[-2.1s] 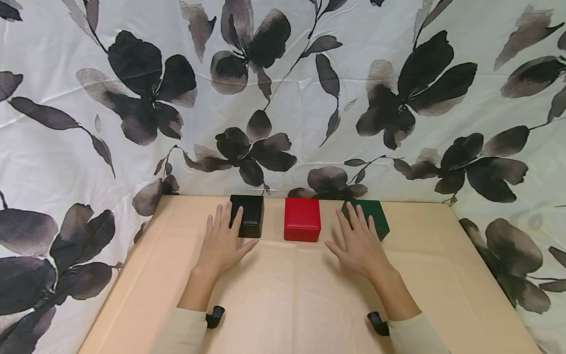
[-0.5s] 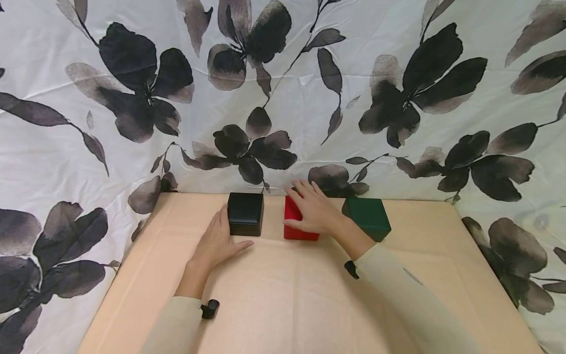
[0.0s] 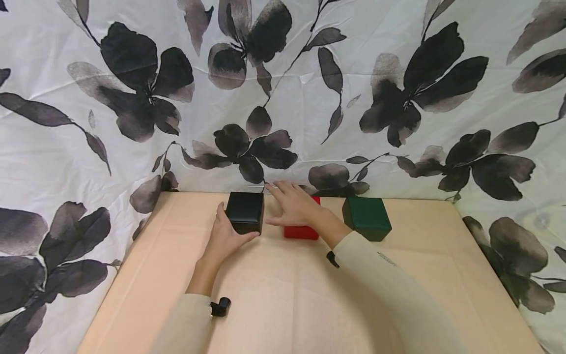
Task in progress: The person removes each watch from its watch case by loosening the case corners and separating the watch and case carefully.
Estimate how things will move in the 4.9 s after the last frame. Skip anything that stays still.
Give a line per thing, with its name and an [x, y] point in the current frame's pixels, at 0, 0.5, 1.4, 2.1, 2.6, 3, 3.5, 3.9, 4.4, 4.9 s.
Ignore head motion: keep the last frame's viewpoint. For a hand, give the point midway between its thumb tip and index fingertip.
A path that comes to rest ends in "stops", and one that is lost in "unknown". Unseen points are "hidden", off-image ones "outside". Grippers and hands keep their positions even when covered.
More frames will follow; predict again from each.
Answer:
right hand: [272, 203] [261, 208] [258, 212] [257, 212] [256, 209] [257, 207] [256, 203] [256, 199] [257, 194] [257, 190]

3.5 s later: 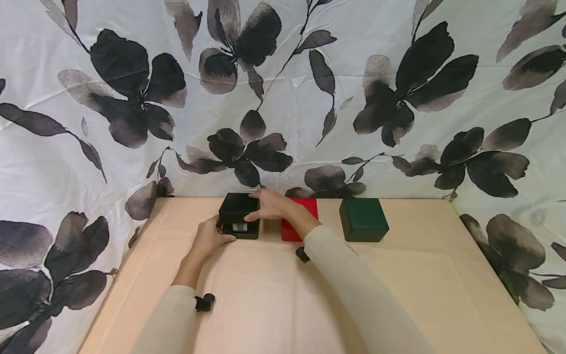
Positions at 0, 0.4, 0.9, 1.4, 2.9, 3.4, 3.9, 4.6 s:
right hand: [253, 206] [252, 203] [253, 198] [253, 193] [251, 203] [252, 201] [253, 195] [256, 184]

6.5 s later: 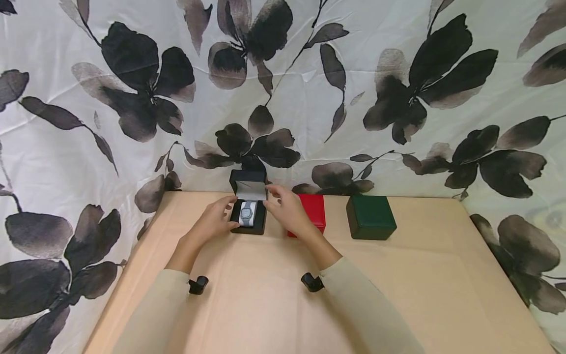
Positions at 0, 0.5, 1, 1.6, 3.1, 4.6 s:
right hand: [271, 194] [264, 206] [268, 212] [268, 215] [267, 213] [264, 212]

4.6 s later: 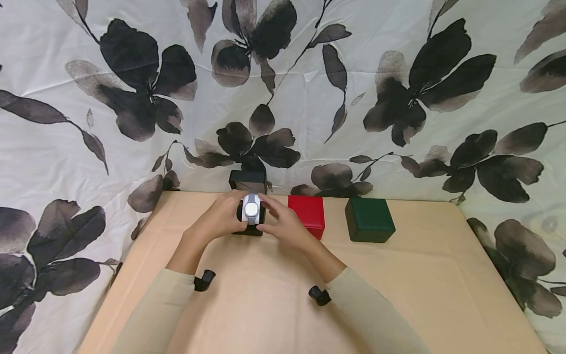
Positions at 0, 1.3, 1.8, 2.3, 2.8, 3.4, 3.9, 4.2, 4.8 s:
light blue wristwatch: [251, 209] [290, 219] [303, 223] [310, 227] stops
white watch cushion: [251, 209] [286, 215] [301, 220] [308, 223] stops
left hand: [254, 209] [292, 216] [304, 221] [310, 223] stops
right hand: [264, 211] [300, 217] [315, 222] [321, 226] [316, 226] [313, 225] stops

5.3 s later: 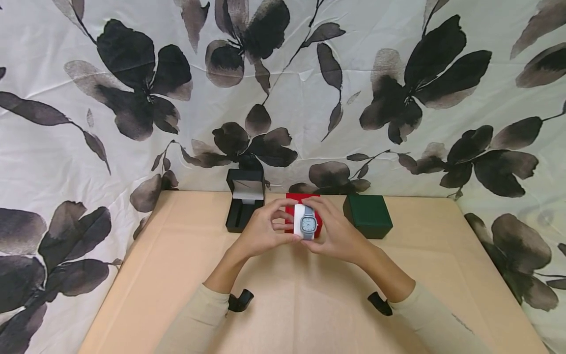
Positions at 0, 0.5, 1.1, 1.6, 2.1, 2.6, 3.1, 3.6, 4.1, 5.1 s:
white watch cushion: [303, 221] [302, 221] [299, 221] [298, 222] [299, 223] [297, 223] [297, 223] [297, 223] [296, 221] [287, 222]
left hand: [306, 222] [305, 221] [303, 223] [302, 224] [302, 224] [300, 225] [299, 225] [299, 224] [297, 222] [289, 223]
right hand: [310, 225] [309, 223] [307, 225] [308, 227] [309, 226] [309, 228] [311, 227] [313, 227] [313, 225] [320, 212]

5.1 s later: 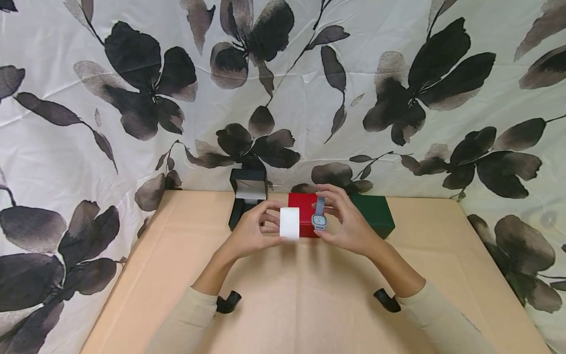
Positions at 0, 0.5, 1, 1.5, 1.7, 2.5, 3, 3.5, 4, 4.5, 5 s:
light blue wristwatch: [319, 219] [320, 218] [313, 222] [295, 232] [290, 239] [276, 254] [276, 256] [273, 257] stops
white watch cushion: [289, 223] [285, 224] [279, 222] [266, 218] [263, 218] [257, 217] [254, 216] [252, 215] [247, 211] [242, 209] [239, 206]
left hand: [291, 224] [286, 225] [280, 224] [267, 220] [264, 220] [258, 220] [256, 219] [252, 218] [247, 213] [244, 211] [241, 208]
right hand: [323, 214] [324, 210] [318, 214] [299, 226] [293, 234] [278, 252] [278, 254] [276, 254] [276, 255] [276, 240] [271, 221]

